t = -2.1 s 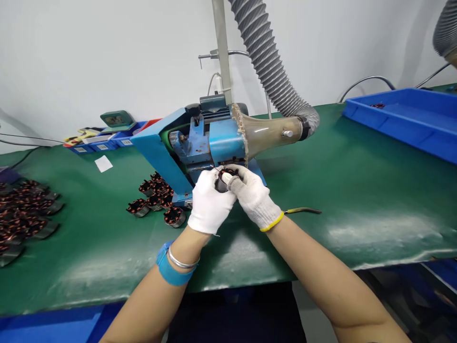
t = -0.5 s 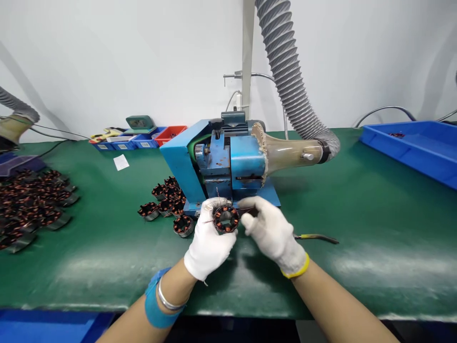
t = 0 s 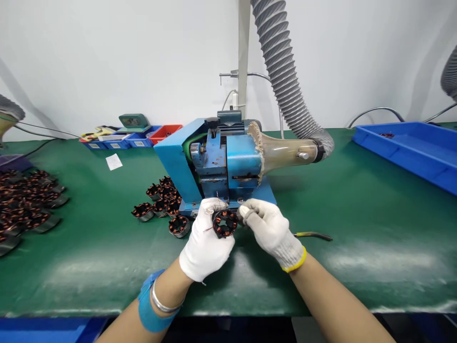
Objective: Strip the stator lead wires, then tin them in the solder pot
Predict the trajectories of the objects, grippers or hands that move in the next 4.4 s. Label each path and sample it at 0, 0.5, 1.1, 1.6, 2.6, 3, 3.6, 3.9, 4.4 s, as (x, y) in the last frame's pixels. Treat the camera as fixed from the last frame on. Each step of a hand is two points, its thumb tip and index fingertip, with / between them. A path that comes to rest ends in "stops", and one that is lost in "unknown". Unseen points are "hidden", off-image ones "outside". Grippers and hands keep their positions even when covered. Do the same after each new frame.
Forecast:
copper-wound black stator: (225, 222) (232, 210) (241, 194) (242, 192) hidden hidden hidden hidden hidden
copper-wound black stator: (143, 212) (143, 212) (143, 212) (143, 212) (143, 212) (126, 223) (240, 197) (242, 188) (242, 184)
left hand: (226, 227)/(226, 209) (244, 215)/(228, 192) (251, 199)/(239, 182) (256, 199)/(240, 185) (140, 239)/(121, 219) (149, 222)/(134, 214) (252, 208)/(238, 186) (253, 194)/(240, 184) (252, 192)/(239, 185)
right hand: (240, 208)/(242, 220) (233, 213)/(235, 192) (244, 194)/(239, 181) (248, 195)/(241, 182) (218, 254)/(217, 232) (217, 249)/(214, 233) (237, 212)/(242, 188) (244, 191)/(244, 183) (248, 189)/(246, 183)

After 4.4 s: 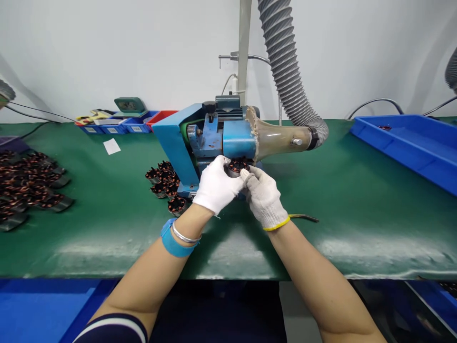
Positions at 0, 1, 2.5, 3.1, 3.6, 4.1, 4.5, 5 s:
copper-wound black stator: (236, 168) (215, 190) (233, 178) (238, 177) (227, 195) (223, 186) (224, 191) (221, 189)
left hand: (245, 175)/(233, 168) (229, 197)/(215, 176) (236, 184)/(230, 168) (240, 182)/(236, 167) (242, 201)/(228, 179) (237, 201)/(231, 174) (233, 205)/(231, 178) (225, 204)/(226, 177)
right hand: (240, 171)/(240, 167) (217, 203)/(223, 178) (228, 176)/(230, 167) (233, 175)/(237, 166) (220, 216)/(230, 175) (232, 197)/(226, 172) (239, 197)/(227, 180) (233, 195)/(231, 177)

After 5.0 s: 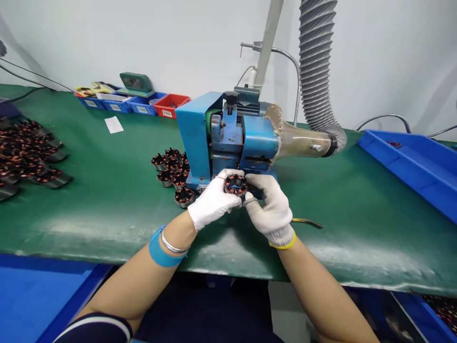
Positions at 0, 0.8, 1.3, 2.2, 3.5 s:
copper-wound black stator: (236, 186) (239, 189) (234, 184) (237, 189) (251, 175)
left hand: (240, 201)/(241, 174) (241, 208)/(246, 181) (237, 197)/(237, 172) (234, 200)/(241, 176) (264, 179)/(250, 166)
right hand: (249, 193)/(250, 175) (260, 186)/(260, 168) (263, 185)/(269, 159) (254, 194)/(245, 189) (261, 172)/(251, 165)

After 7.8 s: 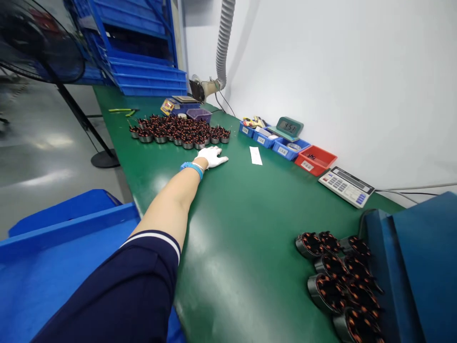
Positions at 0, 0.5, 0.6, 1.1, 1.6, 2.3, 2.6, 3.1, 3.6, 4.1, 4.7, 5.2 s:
copper-wound black stator: (308, 245) (308, 245) (308, 245) (299, 235) (321, 234) hidden hidden hidden hidden hidden hidden hidden
left hand: (228, 158)/(221, 150) (219, 189)/(211, 180) (223, 197)/(214, 188) (302, 232)/(296, 219) (321, 241)/(310, 216) unknown

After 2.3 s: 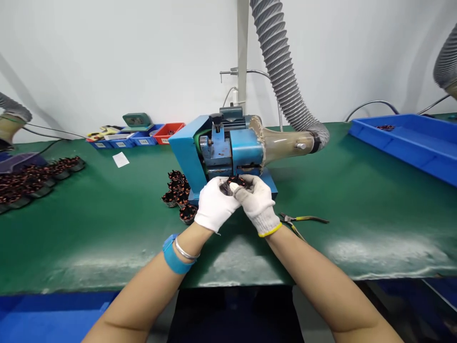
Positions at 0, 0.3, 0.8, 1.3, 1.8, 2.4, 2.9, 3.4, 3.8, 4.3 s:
copper-wound black stator: (234, 186) (240, 181) (235, 192) (240, 194) (243, 180) (248, 178) (229, 195) (218, 183) (223, 191) (236, 190)
left hand: (240, 190)/(232, 184) (250, 184)/(240, 180) (243, 196)/(238, 180) (243, 198)/(240, 183) (245, 186)/(237, 177) (252, 181)/(240, 174) (245, 198)/(228, 179) (222, 202)/(222, 171) (230, 197)/(223, 176) (240, 198)/(228, 176)
right hand: (230, 184)/(237, 177) (239, 175)/(246, 173) (240, 178)/(240, 180) (244, 175)/(245, 183) (232, 185)/(241, 176) (237, 180)/(247, 170) (222, 210)/(231, 181) (220, 201)/(227, 181) (235, 185)/(230, 179) (231, 190)/(239, 175)

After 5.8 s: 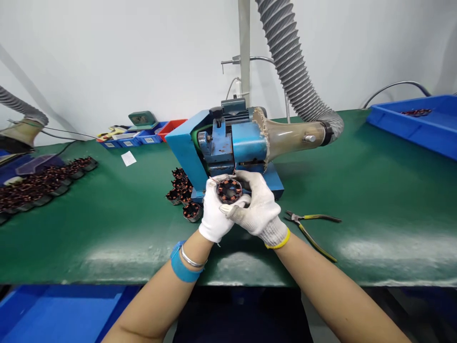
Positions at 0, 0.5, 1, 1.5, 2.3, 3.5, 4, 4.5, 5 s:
copper-wound black stator: (229, 191) (226, 185) (227, 182) (232, 196) (235, 192) (247, 178) (248, 179) (248, 177) (230, 206)
right hand: (223, 206)/(234, 173) (224, 202)/(231, 172) (232, 197)/(233, 170) (262, 164)/(256, 176) (246, 174)/(245, 178) (255, 173)/(248, 169) (255, 172)/(249, 168) (255, 172)/(250, 168) (242, 197)/(233, 193)

